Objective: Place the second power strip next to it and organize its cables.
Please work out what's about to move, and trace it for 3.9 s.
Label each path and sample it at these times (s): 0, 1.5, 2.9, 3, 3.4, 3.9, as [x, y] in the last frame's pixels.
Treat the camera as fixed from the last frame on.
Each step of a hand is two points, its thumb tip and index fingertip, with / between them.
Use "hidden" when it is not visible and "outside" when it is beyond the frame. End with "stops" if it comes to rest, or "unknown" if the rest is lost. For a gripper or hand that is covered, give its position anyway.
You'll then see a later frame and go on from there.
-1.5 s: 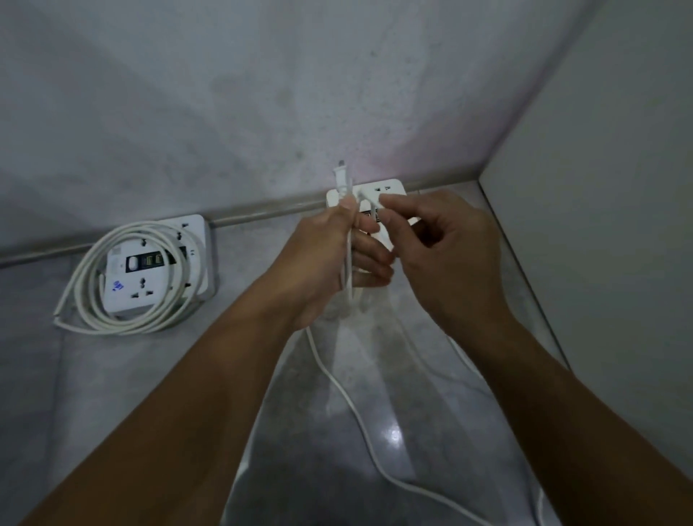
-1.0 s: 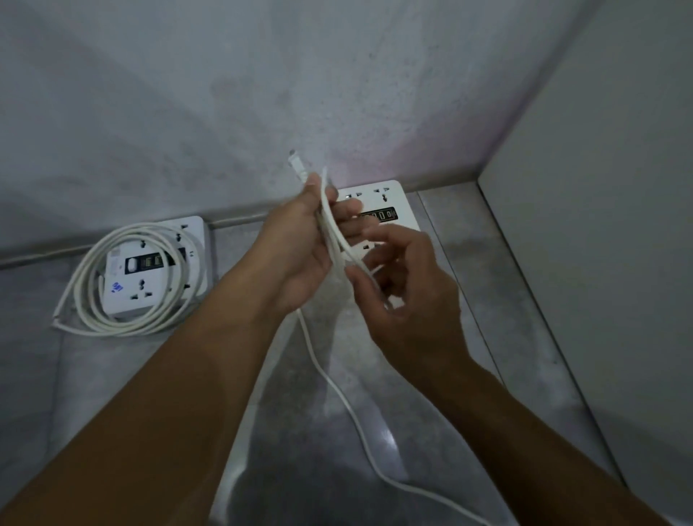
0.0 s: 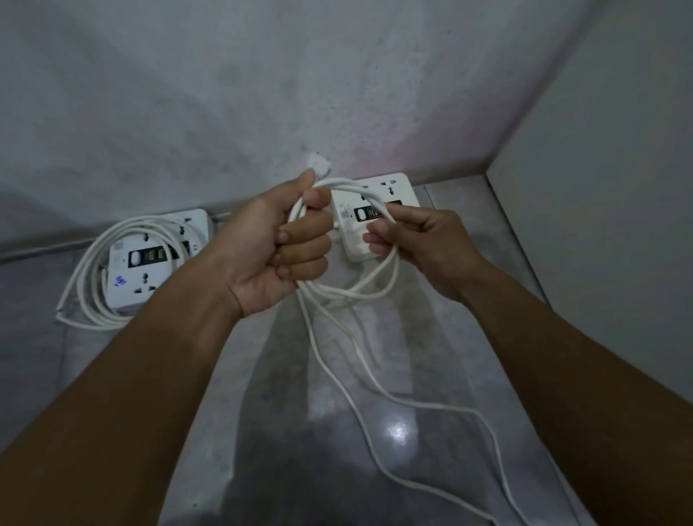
white power cable with plug: [344, 239] [323, 228] [350, 230] [352, 227] [357, 229] [360, 201]
left hand: [317, 173]/[311, 203] [292, 162]/[286, 205] [334, 168]/[338, 215] [333, 164]/[340, 209] [341, 165]/[354, 208] [345, 130]/[387, 195]
right hand: [376, 229]/[372, 212] [430, 210]/[418, 204] [432, 159]/[430, 150] [431, 160]/[429, 151] [434, 155]/[435, 145] [390, 166]/[385, 152]

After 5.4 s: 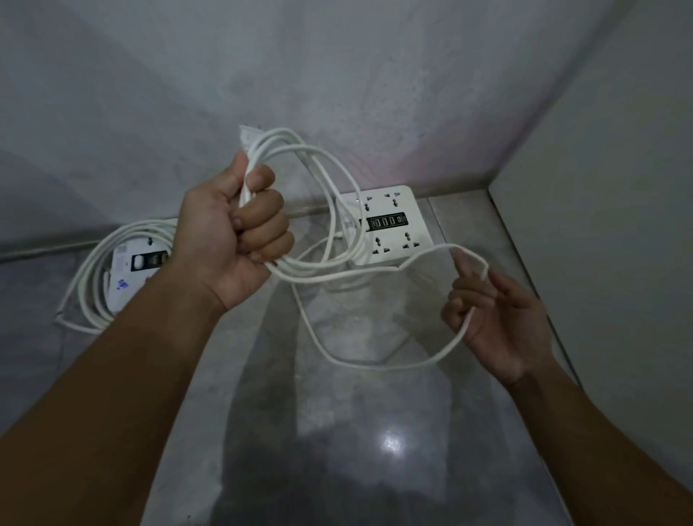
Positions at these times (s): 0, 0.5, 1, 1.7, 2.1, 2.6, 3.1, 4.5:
white power cable with plug: [314, 215] [346, 222] [377, 215] [344, 233] [351, 230] [370, 234] [315, 254] [350, 257]
left hand: [255, 157]/[254, 190] [285, 161]/[276, 198] [384, 202]/[375, 259] [326, 165]/[348, 185] [321, 157]/[327, 184] [384, 192]/[378, 229] [282, 147]/[286, 167] [331, 201]/[329, 230]
right hand: [475, 273]/[444, 262] [428, 284]/[424, 292] [432, 207]/[418, 208] [349, 289]/[380, 249] [362, 332]/[372, 315] [359, 212]/[366, 229] [391, 232]/[395, 187] [367, 220]/[377, 255]

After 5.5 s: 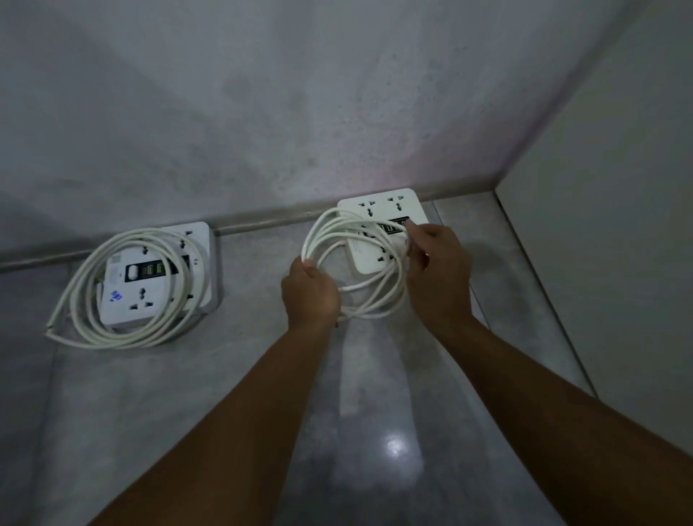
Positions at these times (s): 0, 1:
left hand: [299, 259]/[305, 259] [328, 281]/[309, 249]
right hand: [419, 244]/[413, 223] [340, 301]/[373, 245]

